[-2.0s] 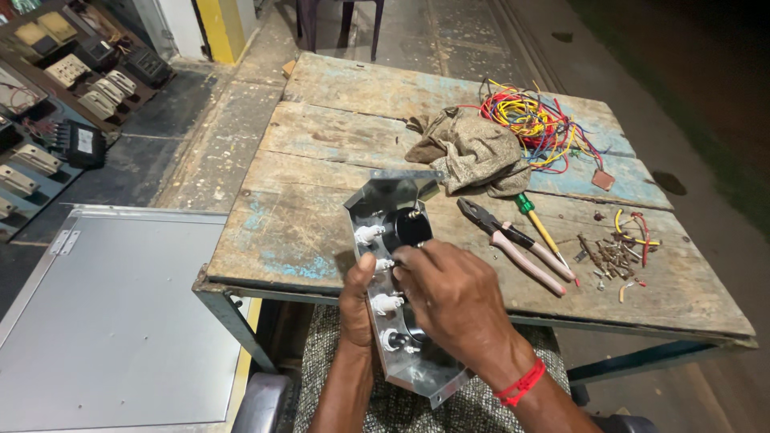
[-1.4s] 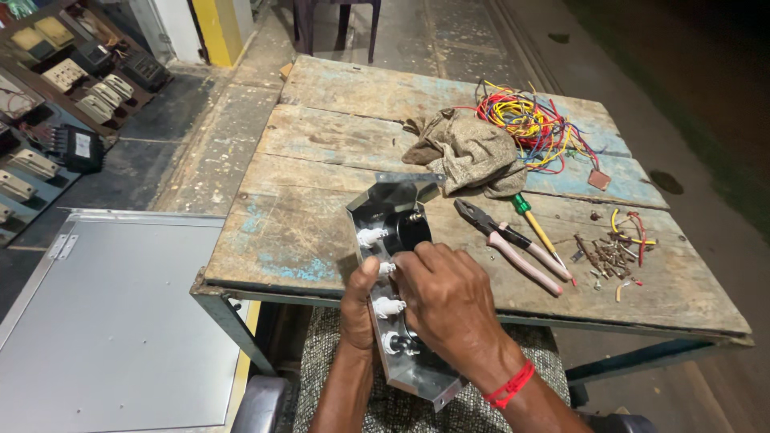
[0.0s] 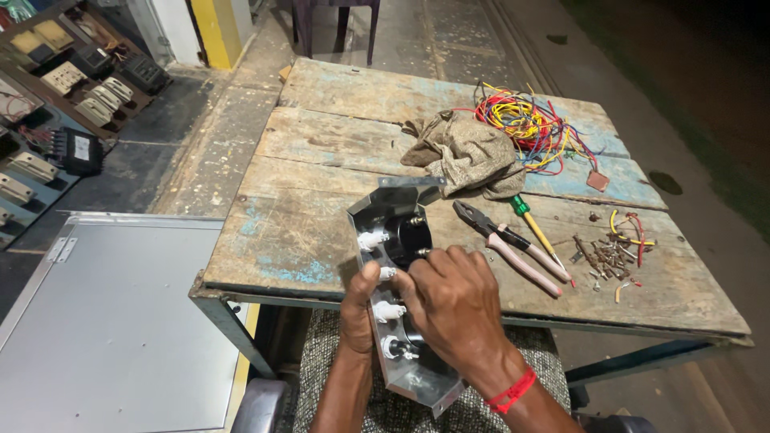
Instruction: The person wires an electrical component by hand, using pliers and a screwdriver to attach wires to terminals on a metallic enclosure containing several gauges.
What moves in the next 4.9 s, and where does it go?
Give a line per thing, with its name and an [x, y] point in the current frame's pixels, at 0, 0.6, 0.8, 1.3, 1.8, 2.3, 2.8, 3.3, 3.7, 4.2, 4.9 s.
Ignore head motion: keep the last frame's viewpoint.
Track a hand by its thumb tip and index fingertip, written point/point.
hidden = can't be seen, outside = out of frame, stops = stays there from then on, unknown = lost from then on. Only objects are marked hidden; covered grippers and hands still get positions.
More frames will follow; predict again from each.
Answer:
left hand: [372, 266]/[403, 276] [367, 266]/[394, 263] [372, 264]/[401, 273] [373, 267]/[402, 276] [368, 262]/[397, 271] [369, 263]/[397, 267] [367, 265]/[394, 268] [369, 265]/[399, 265] [373, 269]/[399, 271] [371, 266]/[393, 270] [374, 266]/[401, 273]
right hand: [400, 276]/[416, 281] [398, 279]/[402, 260] [398, 273]/[413, 277] [399, 274]/[413, 278] [398, 276]/[409, 273] [399, 280]/[405, 269] [397, 280]/[401, 266] [398, 280]/[404, 267] [400, 276]/[414, 282] [399, 279]/[410, 281] [401, 275]/[411, 271]

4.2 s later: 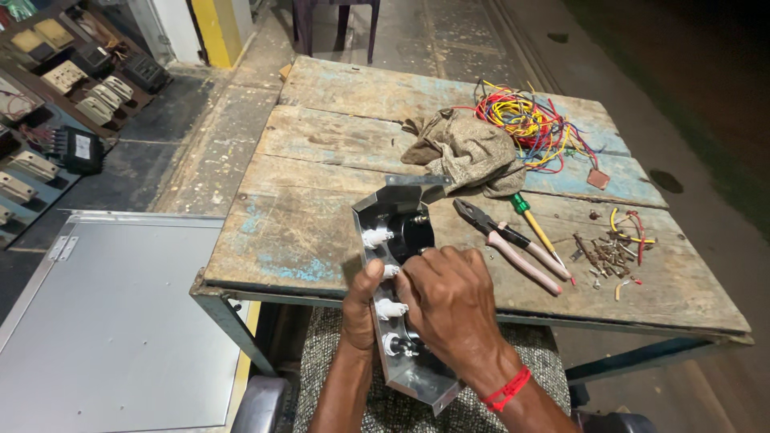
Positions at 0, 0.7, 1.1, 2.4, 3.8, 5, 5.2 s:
right hand: [401, 278]/[412, 280] [403, 274]/[413, 271] [403, 277]/[416, 282] [401, 281]/[412, 271] [404, 283]/[402, 267] stops

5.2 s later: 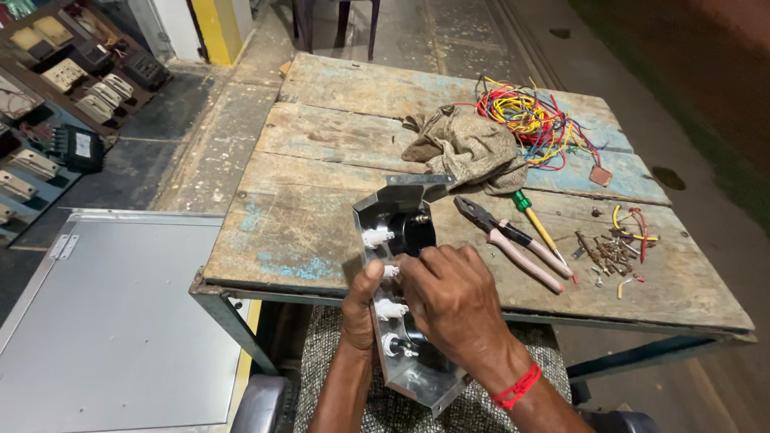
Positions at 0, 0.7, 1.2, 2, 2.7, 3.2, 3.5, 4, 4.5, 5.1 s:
metal enclosure panel with two black gauges: [407, 292] [409, 292] [408, 291] [407, 293] [393, 288] stops
left hand: [378, 270]/[404, 266] [376, 266]/[405, 261] [373, 265]/[401, 266] [373, 268]/[402, 265] [337, 255]/[381, 229] [336, 255]/[374, 232] [335, 255]/[361, 240] [342, 263]/[376, 243] [330, 254]/[384, 230] [332, 257]/[366, 236]
right hand: [411, 280]/[403, 260] [408, 276]/[405, 264] [409, 276]/[404, 262] [408, 279]/[405, 267] [514, 240]/[517, 231] [508, 253]/[505, 244] [497, 249]/[496, 241] [495, 244]/[498, 246] [450, 250]/[453, 247] [431, 250]/[438, 245]

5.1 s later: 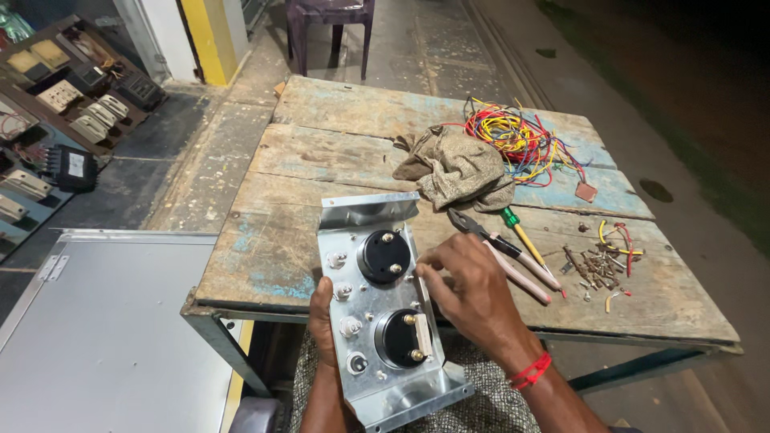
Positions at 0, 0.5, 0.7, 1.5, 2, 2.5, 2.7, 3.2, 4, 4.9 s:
metal enclosure panel with two black gauges: [383, 309] [384, 317] [385, 315] [385, 314] [387, 312] [396, 317] stops
left hand: [323, 278]/[357, 256] [325, 288]/[353, 272] [326, 284]/[354, 268] [326, 283]/[353, 268] [327, 280]/[398, 254] [338, 280]/[411, 259] [339, 283]/[410, 260] [336, 278]/[368, 260] [338, 284]/[367, 269] [340, 282]/[367, 270]
right hand: [421, 271]/[428, 266] [416, 242]/[419, 235] [412, 241]/[413, 233] [425, 247]/[420, 232] [507, 269]/[505, 258] [488, 279]/[491, 274] [484, 282]/[489, 277] [434, 248]/[439, 237] [424, 249]/[428, 240] [426, 250]/[427, 238]

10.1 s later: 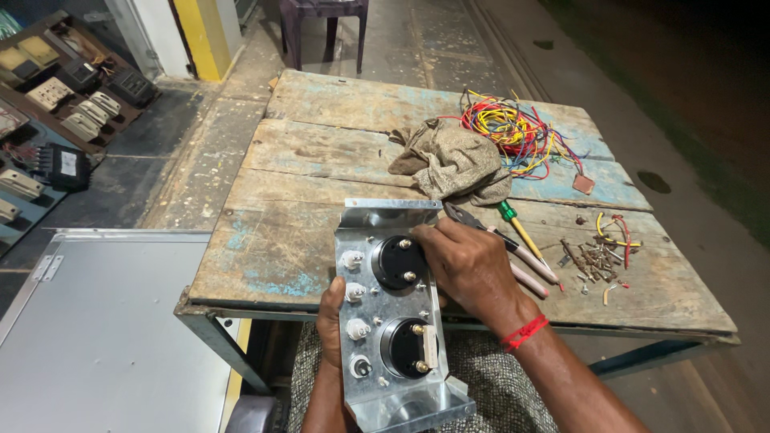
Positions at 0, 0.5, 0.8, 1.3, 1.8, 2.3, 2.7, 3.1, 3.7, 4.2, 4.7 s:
metal enclosure panel with two black gauges: [391, 313] [391, 312] [391, 312] [392, 311] [392, 312] [393, 312] [396, 314] [396, 313] [402, 285] [401, 294] [398, 277]
left hand: [338, 276]/[368, 264] [337, 277]/[367, 266] [338, 276]/[370, 264] [338, 276]/[368, 265] [340, 277]/[372, 265] [341, 280]/[372, 265] [347, 281]/[378, 266] [347, 280]/[377, 265] [372, 260]/[407, 253] [360, 271]/[389, 268] [382, 244]/[417, 253]
right hand: [424, 244]/[419, 232] [427, 247]/[418, 232] [426, 243]/[421, 234] [427, 244]/[420, 231] [427, 244]/[420, 233] [428, 247]/[422, 231] [434, 246]/[425, 234] [433, 247]/[427, 235] [440, 223]/[438, 210] [434, 217]/[432, 205] [435, 212]/[437, 202]

